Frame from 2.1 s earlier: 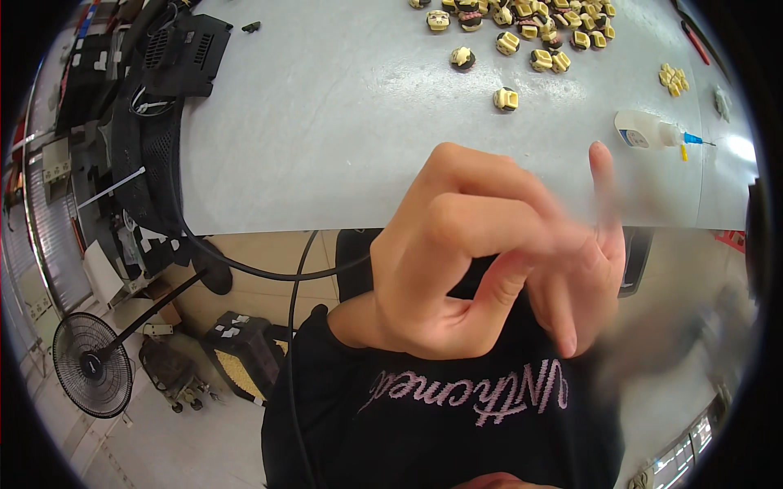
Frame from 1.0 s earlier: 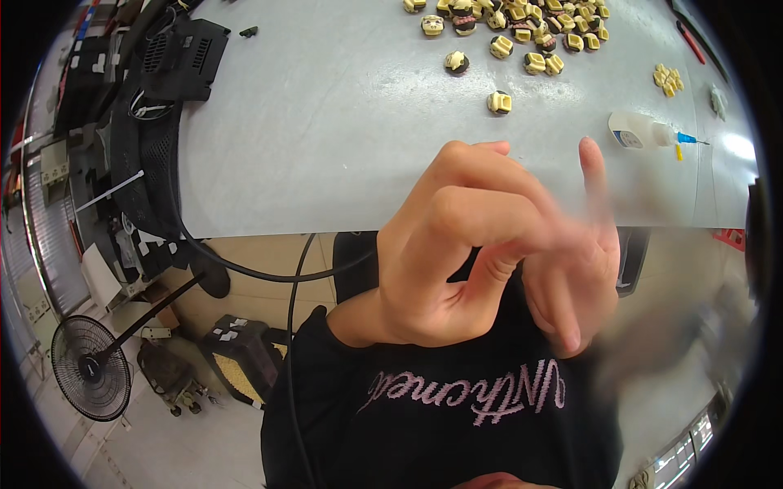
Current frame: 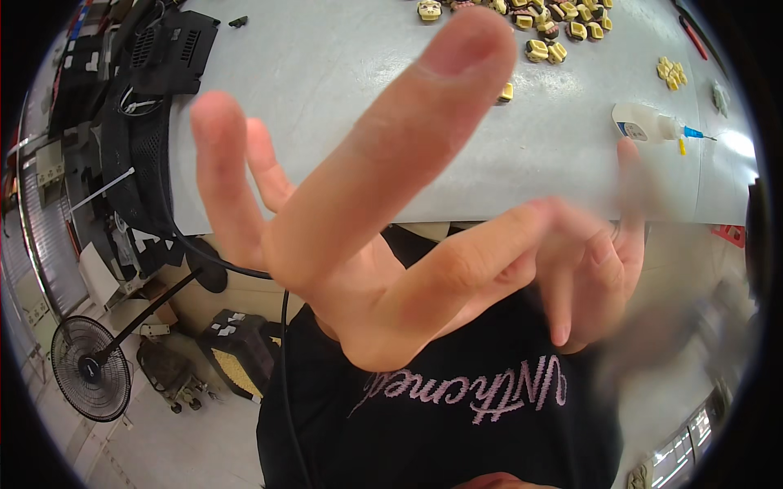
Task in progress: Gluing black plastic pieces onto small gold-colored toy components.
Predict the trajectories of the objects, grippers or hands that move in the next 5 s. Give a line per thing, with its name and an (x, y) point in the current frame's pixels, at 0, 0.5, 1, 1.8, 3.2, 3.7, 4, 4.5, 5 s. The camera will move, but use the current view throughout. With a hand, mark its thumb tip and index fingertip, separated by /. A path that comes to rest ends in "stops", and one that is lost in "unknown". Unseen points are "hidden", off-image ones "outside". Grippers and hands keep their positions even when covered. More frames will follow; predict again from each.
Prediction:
left hand: (494, 188)/(493, 189) (501, 187)/(478, 185) (582, 205)/(553, 197) (542, 219)/(510, 216) (559, 192)/(544, 196) (530, 185)/(521, 179) (537, 184)/(508, 179) (535, 177)/(506, 181) (532, 161)/(514, 170)
right hand: (608, 255)/(609, 136) (609, 228)/(584, 132) (601, 221)/(557, 138) (588, 209)/(554, 128) (580, 207)/(544, 131) (580, 216)/(556, 138) (575, 215)/(558, 138) (578, 221)/(550, 142) (580, 214)/(556, 136)

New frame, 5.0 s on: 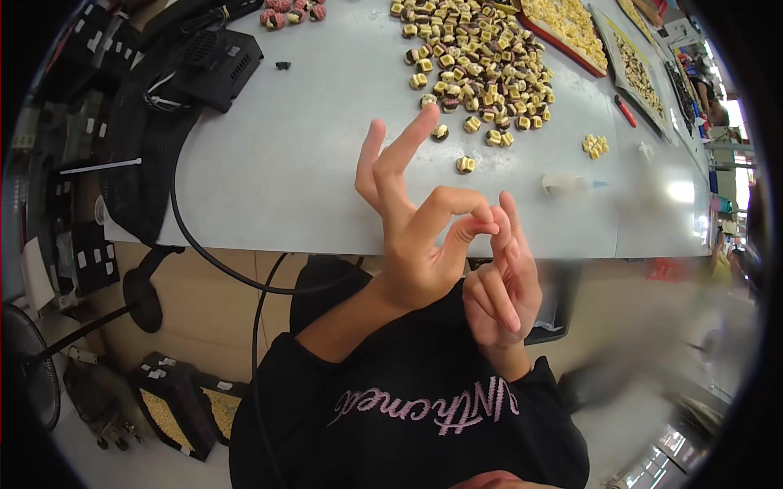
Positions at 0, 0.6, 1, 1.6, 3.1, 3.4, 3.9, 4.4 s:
left hand: (487, 209)/(475, 215) (475, 227)/(471, 221) (469, 224)/(468, 214) (510, 198)/(506, 197) (468, 221)/(461, 226) (472, 216)/(468, 219) (468, 219)/(470, 224) (469, 223)/(470, 228)
right hand: (518, 247)/(501, 198) (524, 250)/(500, 190) (531, 250)/(516, 197) (525, 241)/(514, 187) (526, 240)/(505, 190) (518, 246)/(496, 198) (507, 246)/(481, 199) (506, 244)/(476, 201)

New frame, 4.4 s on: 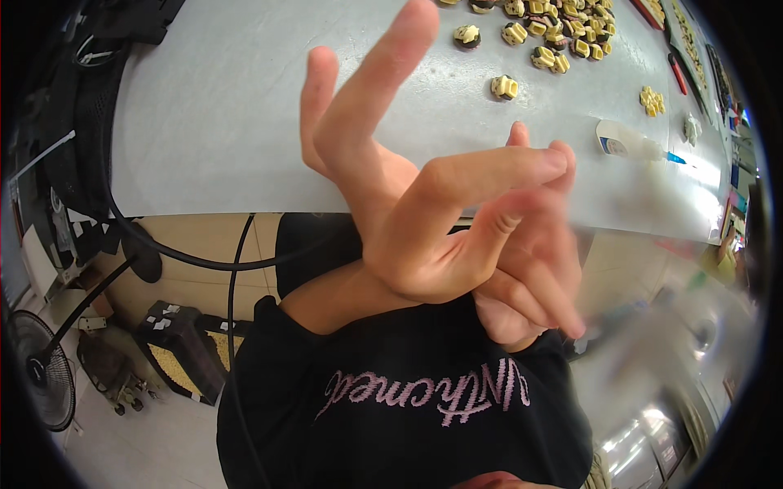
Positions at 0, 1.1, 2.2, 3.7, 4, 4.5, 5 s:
left hand: (508, 177)/(513, 190) (526, 294)/(516, 267) (510, 262)/(525, 244) (510, 223)/(531, 203) (506, 235)/(530, 222) (544, 223)/(558, 218) (529, 222)/(547, 209)
right hand: (550, 209)/(510, 139) (592, 265)/(606, 166) (637, 270)/(640, 183) (632, 269)/(649, 186) (626, 296)/(653, 203) (624, 288)/(654, 200) (620, 309)/(661, 224)

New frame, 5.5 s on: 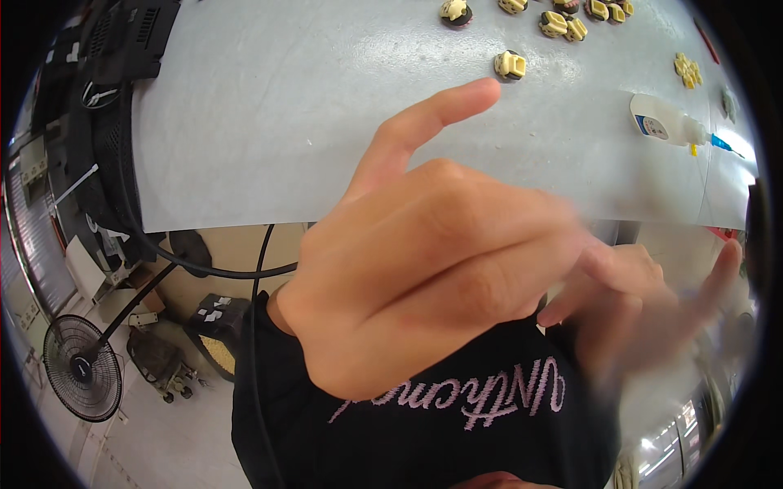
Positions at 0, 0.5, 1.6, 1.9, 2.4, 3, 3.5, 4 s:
left hand: (543, 259)/(568, 245) (540, 203)/(566, 200) (515, 231)/(551, 230) (523, 226)/(551, 222) (517, 247)/(552, 248) (570, 300)/(582, 299) (568, 255)/(570, 249) (564, 231)/(564, 232)
right hand: (646, 349)/(712, 246) (646, 355)/(716, 262) (635, 334)/(721, 246) (641, 328)/(711, 246) (617, 281)/(683, 184) (629, 307)/(660, 216) (598, 328)/(540, 275) (566, 302)/(527, 249)

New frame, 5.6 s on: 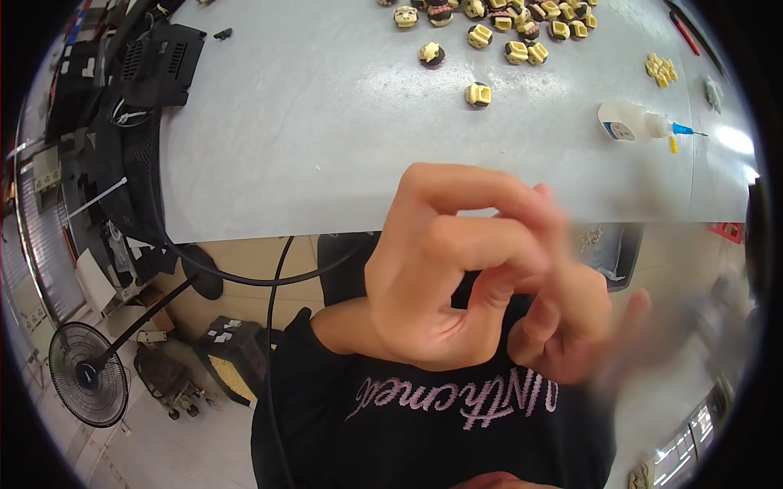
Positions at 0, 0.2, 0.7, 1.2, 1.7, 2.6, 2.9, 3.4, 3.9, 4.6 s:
left hand: (531, 231)/(517, 227) (543, 264)/(522, 245) (520, 233)/(518, 238) (527, 233)/(502, 217) (515, 194)/(501, 200) (505, 238)/(506, 235) (500, 232)/(503, 230) (491, 224)/(486, 214) (499, 224)/(488, 221) (527, 218)/(500, 217)
right hand: (513, 323)/(517, 225) (521, 327)/(525, 231) (537, 309)/(523, 231) (541, 298)/(511, 240) (537, 305)/(535, 213) (538, 276)/(564, 207) (530, 278)/(549, 201) (526, 275)/(538, 188) (543, 273)/(546, 178) (529, 292)/(533, 211)

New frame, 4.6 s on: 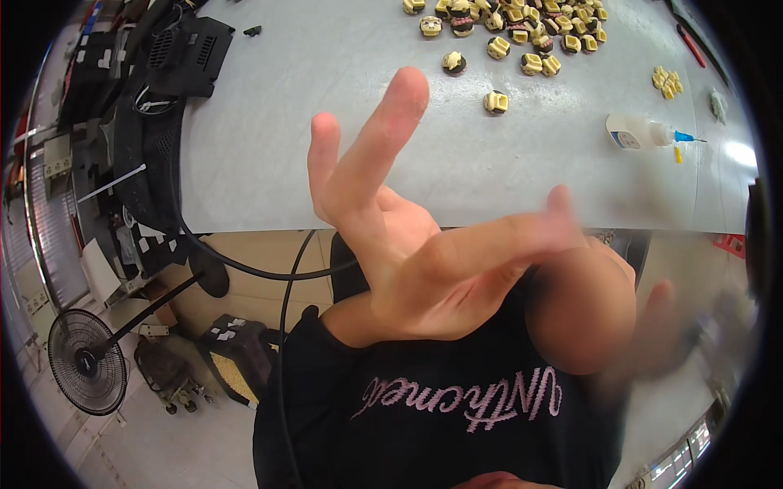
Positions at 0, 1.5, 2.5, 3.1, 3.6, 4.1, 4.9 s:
small glue bottle with blue nozzle: (637, 133) (637, 133) (602, 166) (664, 128) (667, 130) (652, 137) (658, 146)
left hand: (542, 216)/(518, 214) (446, 300)/(473, 224) (228, 282)/(300, 290) (208, 220)/(186, 175) unknown
right hand: (541, 290)/(546, 212) (532, 269)/(561, 253) (602, 176)/(608, 138) (655, 135)/(659, 115) (643, 135)/(658, 121) (638, 145)/(652, 134) (550, 295)/(630, 289)

